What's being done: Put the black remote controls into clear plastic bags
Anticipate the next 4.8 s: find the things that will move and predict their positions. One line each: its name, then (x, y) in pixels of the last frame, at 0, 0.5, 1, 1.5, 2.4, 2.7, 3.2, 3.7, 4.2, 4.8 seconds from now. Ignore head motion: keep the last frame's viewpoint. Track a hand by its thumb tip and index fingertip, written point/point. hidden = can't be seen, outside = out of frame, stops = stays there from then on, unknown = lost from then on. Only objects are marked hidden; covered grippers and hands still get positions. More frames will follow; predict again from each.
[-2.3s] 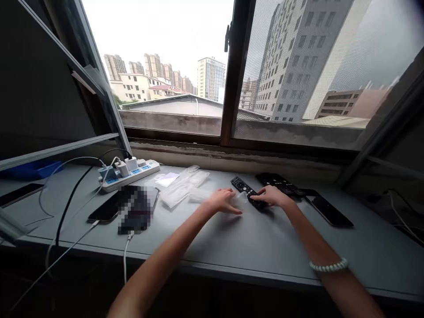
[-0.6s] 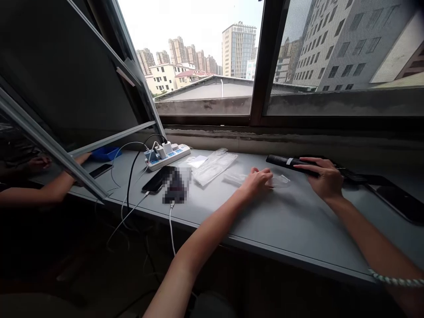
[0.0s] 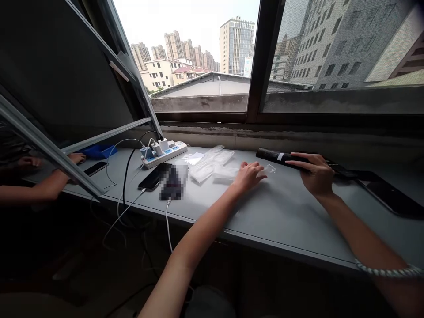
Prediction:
black remote control: (284, 159) (282, 163) (283, 165) (279, 172) (279, 172) (279, 172) (276, 167) (279, 167) (278, 169) (277, 165)
clear plastic bag: (240, 175) (243, 175) (243, 175) (221, 168) (236, 181) (242, 187) stops
left hand: (268, 177)/(264, 172) (179, 203)/(172, 199) (166, 207)/(167, 209) (165, 206)/(166, 206) (166, 204)/(167, 207) (169, 198)/(162, 191) (224, 171)/(225, 174) (249, 192)/(250, 183) (225, 210)/(228, 207) (255, 199)/(254, 181)
right hand: (303, 164)/(286, 161) (299, 168)/(284, 164) (290, 166)/(294, 162) (235, 160)/(231, 156) (165, 167)/(170, 162) (193, 155)/(191, 150) (283, 169)/(288, 166) (282, 170)/(288, 167) (282, 172)/(288, 169) (281, 169)/(280, 161)

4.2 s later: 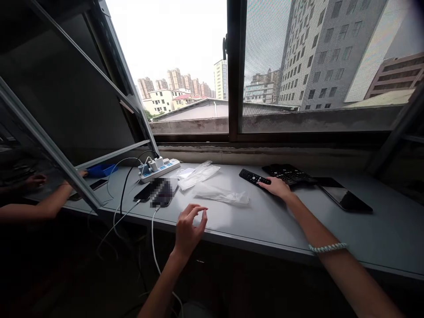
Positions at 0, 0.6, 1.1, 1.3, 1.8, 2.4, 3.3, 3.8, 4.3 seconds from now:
black remote control: (256, 180) (254, 176) (260, 171) (256, 172) (258, 171) (262, 168) (246, 166) (258, 164) (263, 162)
clear plastic bag: (222, 195) (222, 195) (226, 170) (226, 179) (224, 183) (218, 180) (227, 181) (221, 185) (221, 184)
left hand: (204, 212)/(207, 210) (233, 205)/(233, 190) (238, 167)/(243, 169) (244, 187)/(248, 181) (241, 177)/(244, 180) (235, 180)/(238, 175) (245, 187)/(252, 185) (243, 185)/(244, 188) (247, 185)/(240, 185)
right hand: (259, 182)/(266, 179) (257, 179)/(257, 173) (261, 171)/(261, 165) (258, 174)/(257, 168) (263, 172)/(260, 169) (267, 171)/(265, 163) (256, 171)/(246, 175) (265, 168)/(264, 160) (277, 171)/(261, 172)

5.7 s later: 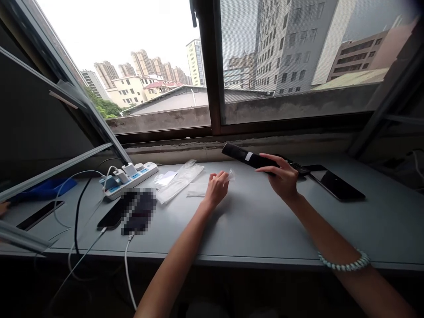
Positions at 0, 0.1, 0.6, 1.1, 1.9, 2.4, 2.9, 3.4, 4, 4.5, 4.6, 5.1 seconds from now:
black remote control: (250, 159) (252, 156) (264, 159) (263, 172) (266, 169) (263, 152) (277, 151) (269, 152) (260, 156) (257, 161) (255, 159) (278, 152)
clear plastic bag: (208, 185) (206, 185) (204, 185) (207, 186) (205, 195) (203, 192) (207, 181) (217, 180) (220, 175) (232, 178) (236, 181) (238, 172)
left hand: (224, 180)/(230, 181) (225, 179)/(228, 180) (222, 178)/(227, 176) (236, 184)/(238, 174) (237, 189)/(236, 173) (228, 180)/(223, 185) (223, 179)/(226, 166) (233, 189)/(234, 180) (222, 170)/(224, 175) (230, 174)/(232, 178) (234, 176)/(234, 180) (233, 178)/(224, 189)
right hand: (267, 166)/(256, 171) (264, 164)/(262, 161) (283, 157)/(284, 160) (280, 160)/(280, 161) (283, 158)/(281, 158) (278, 150)/(280, 152) (279, 150)/(288, 155) (273, 155)/(280, 157) (266, 158)/(264, 156) (250, 169)/(248, 165) (246, 173)/(244, 163) (263, 158)/(267, 152)

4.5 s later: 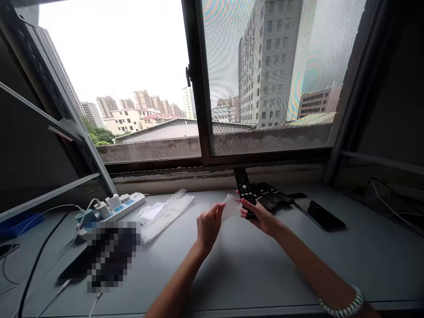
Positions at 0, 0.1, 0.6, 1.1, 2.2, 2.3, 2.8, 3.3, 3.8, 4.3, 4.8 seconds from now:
black remote control: (245, 193) (244, 191) (264, 184) (249, 199) (241, 186) (242, 186) (247, 183) (255, 186) (250, 199) (251, 200) (246, 205)
clear plastic bag: (224, 210) (227, 213) (229, 204) (218, 212) (205, 218) (206, 216) (196, 209) (199, 213) (195, 216) (198, 224) (198, 220)
left hand: (221, 206)/(223, 210) (225, 208)/(226, 212) (225, 210)/(216, 222) (204, 202)/(200, 200) (226, 213)/(232, 215) (224, 209)/(231, 211) (208, 202)/(219, 196) (218, 206)/(220, 203) (222, 211)/(223, 205) (232, 216)/(227, 209) (231, 214)/(228, 210)
right hand: (240, 201)/(238, 196) (236, 205)/(234, 195) (251, 190)/(254, 183) (240, 208)/(243, 203) (257, 191)/(241, 190) (256, 192)/(242, 192) (258, 194)/(250, 189) (269, 181)/(270, 180) (261, 187)/(261, 188) (262, 188)/(261, 188) (253, 195)/(257, 195)

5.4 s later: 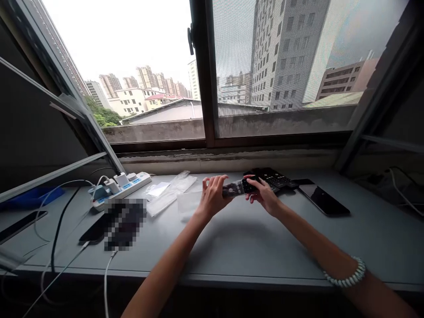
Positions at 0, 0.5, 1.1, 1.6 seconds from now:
black remote control: (236, 188) (230, 184) (215, 200) (216, 203)
clear plastic bag: (202, 199) (216, 186) (219, 199) (220, 202)
left hand: (233, 194)/(228, 180) (232, 192)/(226, 179) (244, 206)/(242, 186) (244, 207)/(242, 192)
right hand: (247, 179)/(244, 177) (253, 175)/(244, 171) (238, 193)/(238, 189) (239, 195)/(241, 189)

